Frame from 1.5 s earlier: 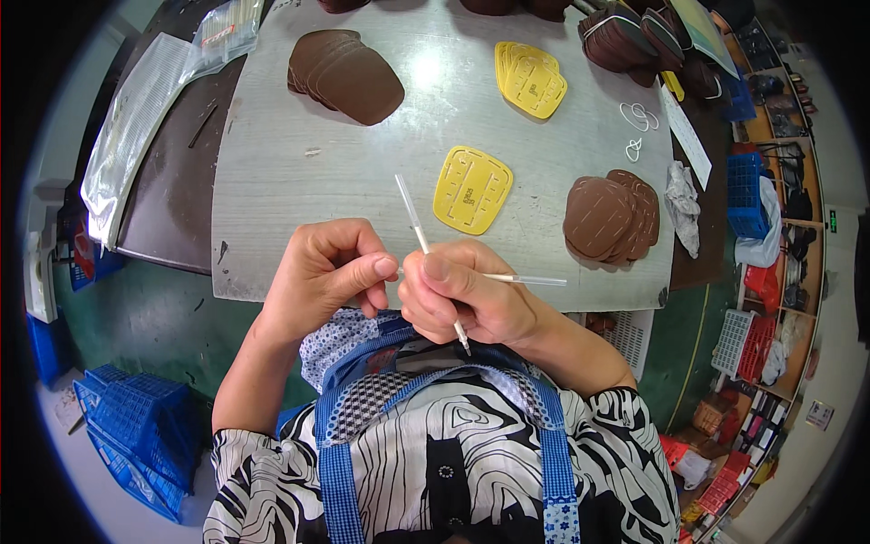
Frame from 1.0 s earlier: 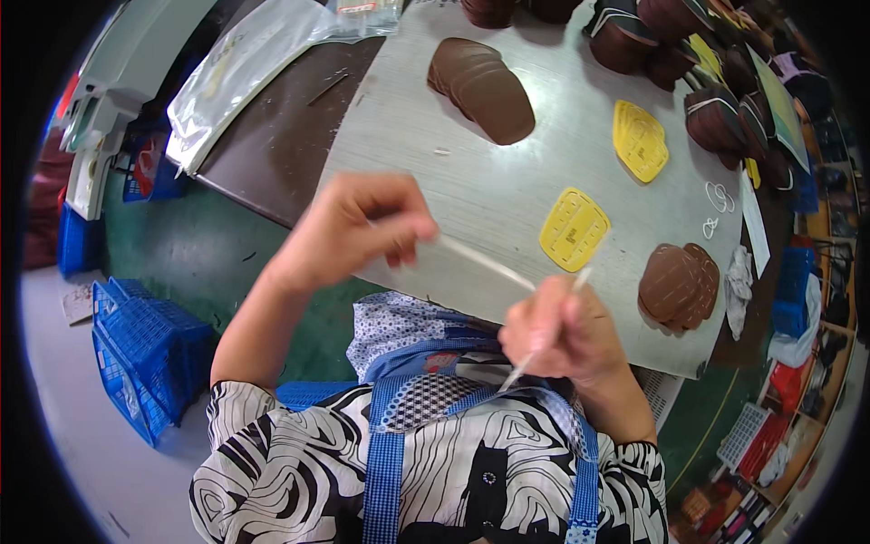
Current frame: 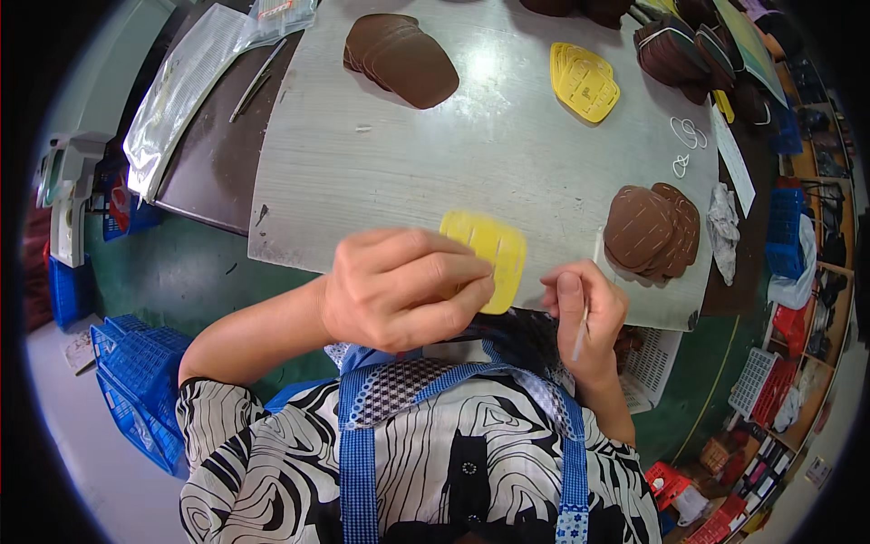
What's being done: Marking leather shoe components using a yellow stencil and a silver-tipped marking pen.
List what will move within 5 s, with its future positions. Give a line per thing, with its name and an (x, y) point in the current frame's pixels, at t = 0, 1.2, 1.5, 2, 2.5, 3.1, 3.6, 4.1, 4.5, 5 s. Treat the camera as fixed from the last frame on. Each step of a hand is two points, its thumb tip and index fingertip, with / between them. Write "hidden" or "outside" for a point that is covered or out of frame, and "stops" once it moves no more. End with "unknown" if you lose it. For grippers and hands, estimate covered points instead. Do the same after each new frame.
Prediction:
white marking pen: (586, 310) (575, 234) (568, 234) (557, 206) (532, 188) (589, 245) (529, 283) (541, 226) (569, 258) (585, 253)
yellow slotted stencil: (483, 261) (492, 240) stops
brown leather piece: (416, 68) (483, 240) (485, 241) hidden hidden hidden hidden hidden hidden hidden
left hand: (459, 296)/(481, 286) (462, 279)/(475, 238) (462, 285)/(470, 243) (461, 277)/(466, 247) (465, 273)/(464, 247) (460, 267)/(463, 235) (463, 266)/(459, 222) (467, 266)/(460, 222) unknown
right hand: (550, 273)/(550, 260) (525, 222)/(536, 215) (520, 225)/(532, 218) (517, 204)/(509, 193) (498, 187)/(499, 191) (548, 230)/(536, 233) (489, 268)/(494, 265) (500, 217)/(500, 217) (516, 253)/(512, 258) (546, 235)/(534, 241)

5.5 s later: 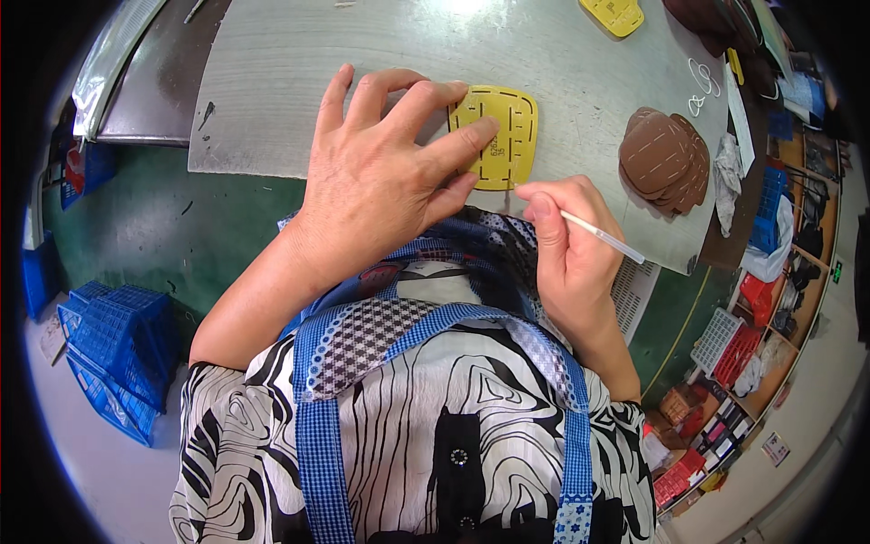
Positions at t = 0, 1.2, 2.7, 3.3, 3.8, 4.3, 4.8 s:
white marking pen: (576, 222) (600, 194) (601, 177) (584, 172) (569, 90) (624, 190) (574, 150)
yellow slotted stencil: (493, 137) (492, 136) (520, 153) (512, 149) stops
left hand: (454, 171)/(486, 129) (455, 166)/(485, 123) (461, 188)/(495, 149) (476, 186)/(494, 129) (472, 184)/(483, 157) (474, 177)/(489, 144) (475, 176)/(485, 122)
right hand: (532, 194)/(525, 193) (548, 175)/(534, 177) (561, 143)/(568, 129) (549, 142)/(569, 127) (507, 92)/(509, 100) (581, 161)/(565, 167) (520, 126)/(521, 131)

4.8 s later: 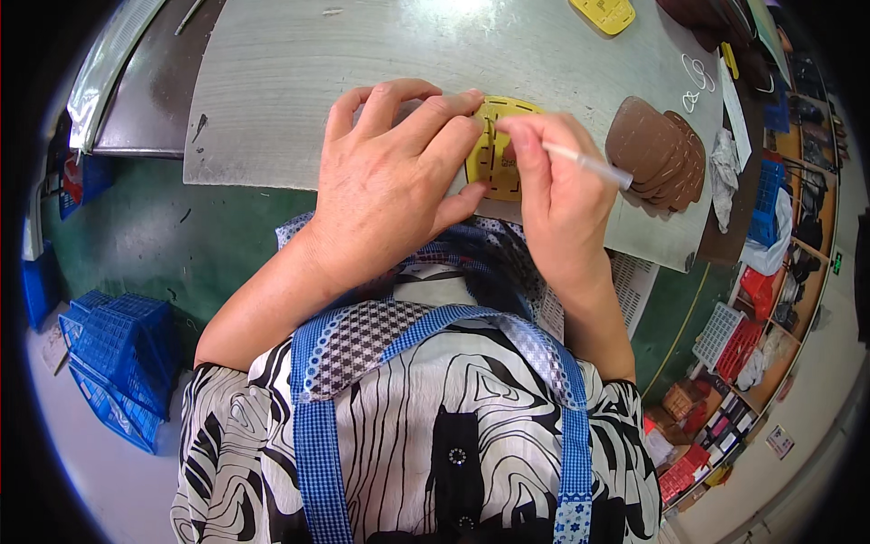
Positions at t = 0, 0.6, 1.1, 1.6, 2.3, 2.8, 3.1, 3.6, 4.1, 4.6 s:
white marking pen: (564, 152) (572, 151) (608, 154) (608, 212) (591, 228) (558, 180) (687, 209) (666, 192) (586, 170) (583, 166)
yellow slotted stencil: (504, 150) (506, 151) (506, 150) (504, 150) (502, 149) (491, 160) (666, 156) (576, 148) (495, 140) (494, 141)
brown leather piece: hidden hidden hidden hidden hidden (503, 159) (645, 140) stops
brown leather piece: outside outside outside outside outside outside outside (483, 117) (486, 122) (493, 130)
left hand: (467, 181)/(475, 127) (469, 184)/(476, 127) (468, 182)/(499, 136) unknown
right hand: (510, 131)/(511, 136) (525, 131)/(520, 138) (573, 130)/(554, 133) (549, 184)/(537, 192) (545, 196)/(539, 202) (513, 157)/(553, 127) (692, 161)/(701, 163) (621, 142)/(637, 130) (522, 138)/(538, 132) (529, 133)/(540, 128)

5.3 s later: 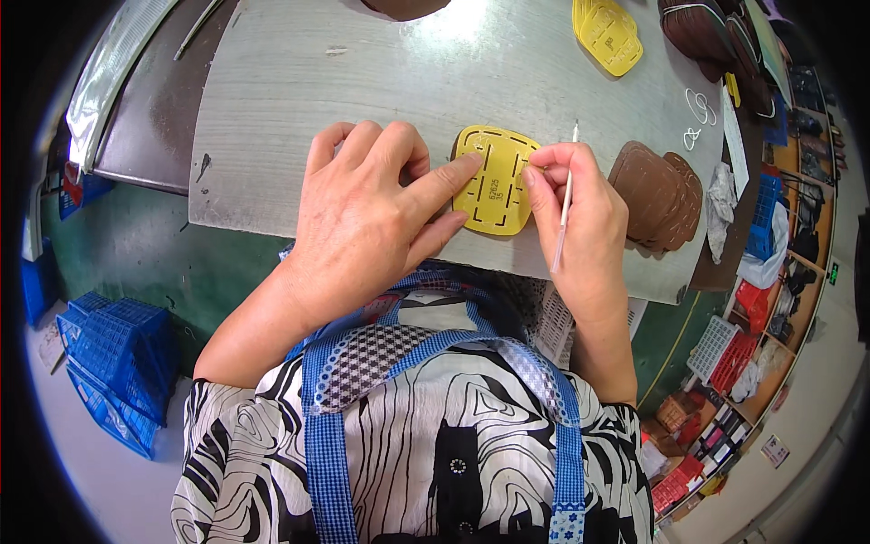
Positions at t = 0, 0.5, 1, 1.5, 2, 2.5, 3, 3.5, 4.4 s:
white marking pen: (565, 197) (588, 158) (566, 135) (583, 142) (619, 211) (561, 152) (588, 185) (576, 244) (598, 184)
left hand: (447, 215)/(472, 162) (448, 213)/(462, 167) (444, 213)/(448, 179) (446, 207)/(453, 171) (449, 204)/(453, 164) (450, 204)/(459, 164) (453, 205)/(456, 168) (452, 205)/(456, 167) (450, 202)/(489, 169)
right hand: (524, 173)/(541, 160) (528, 136)/(509, 140) (494, 125)/(489, 132) (524, 127)/(523, 134) (578, 183)/(556, 185) (501, 139)/(501, 142) (515, 165)/(506, 171) (520, 216)/(510, 219) (552, 160)/(542, 167)

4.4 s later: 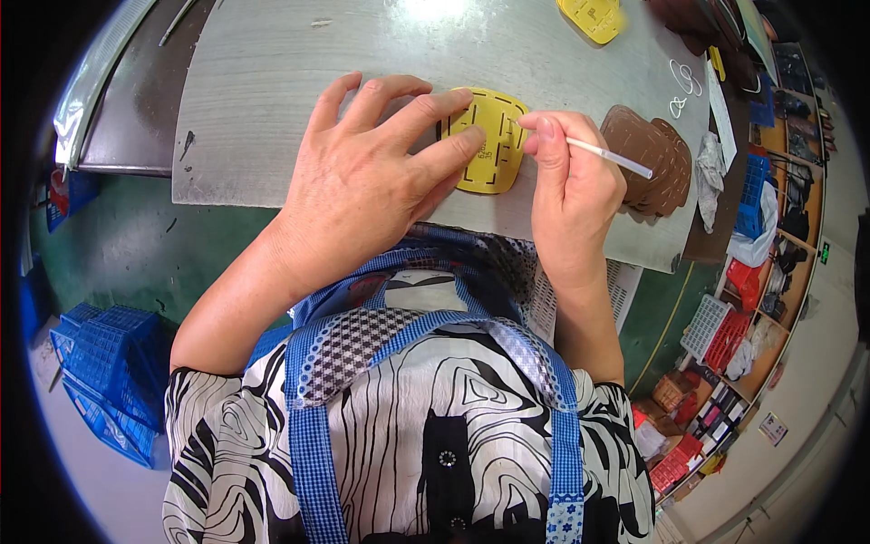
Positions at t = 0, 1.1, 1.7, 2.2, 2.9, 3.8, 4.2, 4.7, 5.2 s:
white marking pen: (585, 146) (559, 170) (678, 218) (580, 169) (560, 156) (590, 158) (545, 129) (550, 216) (557, 166)
yellow slotted stencil: (485, 140) (468, 144) (650, 146) (489, 153) (479, 150) stops
brown leather piece: hidden outside (442, 55) (475, 148) hidden hidden hidden hidden hidden
left hand: (436, 170)/(475, 134) (436, 166)/(470, 105) (410, 175)/(430, 91) (436, 192)/(457, 151) (442, 195)/(453, 147) (441, 185)/(446, 150) (439, 183)/(444, 146) (439, 183)/(438, 138) (441, 181)/(447, 135)
right hand: (537, 123)/(528, 131) (527, 151)/(536, 118) (668, 166)/(670, 160) (522, 141)/(538, 128) (514, 140)/(536, 109) (546, 130)/(533, 137) (488, 115)/(487, 116) (487, 190)/(490, 195) (493, 152)/(493, 160)

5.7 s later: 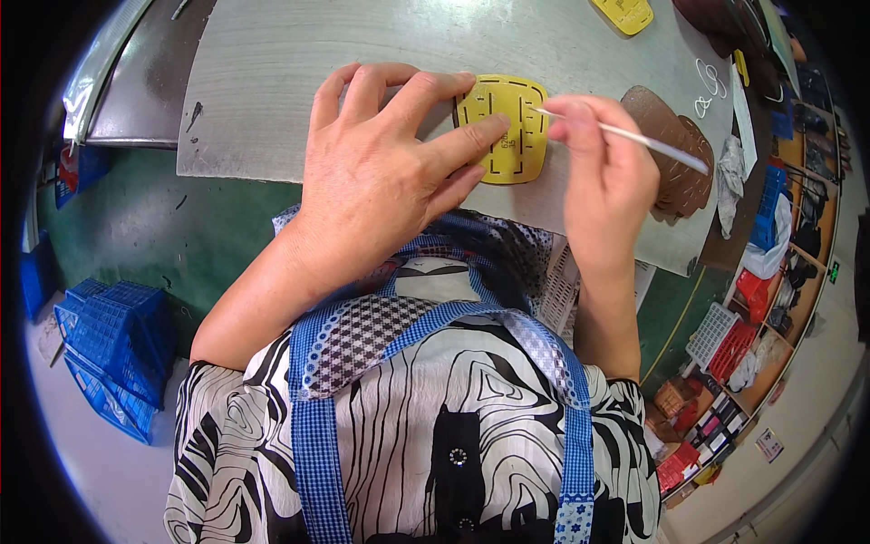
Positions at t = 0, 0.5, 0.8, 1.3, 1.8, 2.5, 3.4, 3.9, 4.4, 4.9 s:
white marking pen: (621, 132) (611, 190) (610, 125) (611, 183) (593, 193) (678, 208) (575, 148) (554, 104) (613, 162) (567, 102)
yellow slotted stencil: (503, 129) (497, 130) (500, 131) (490, 127) (483, 128) (618, 139) (496, 127) stops
brown leather piece: outside outside outside outside outside (483, 97) (491, 120) hidden hidden hidden
left hand: (458, 164)/(495, 125) (456, 165)/(493, 123) (456, 166)/(494, 125) (447, 160)/(487, 119) (434, 144)/(486, 79) (424, 220)/(458, 139) (442, 158)/(468, 112) (443, 161)/(461, 126) (446, 156)/(463, 121) (447, 156)/(455, 102)
right hand: (567, 107)/(554, 116) (554, 165)/(542, 171) (556, 103)/(548, 114) (548, 150)/(547, 155) (545, 150)/(548, 115) (665, 162)/(662, 147) (532, 114)/(546, 91) (496, 83)/(484, 94) (567, 126)/(558, 130) (494, 83)/(499, 88)

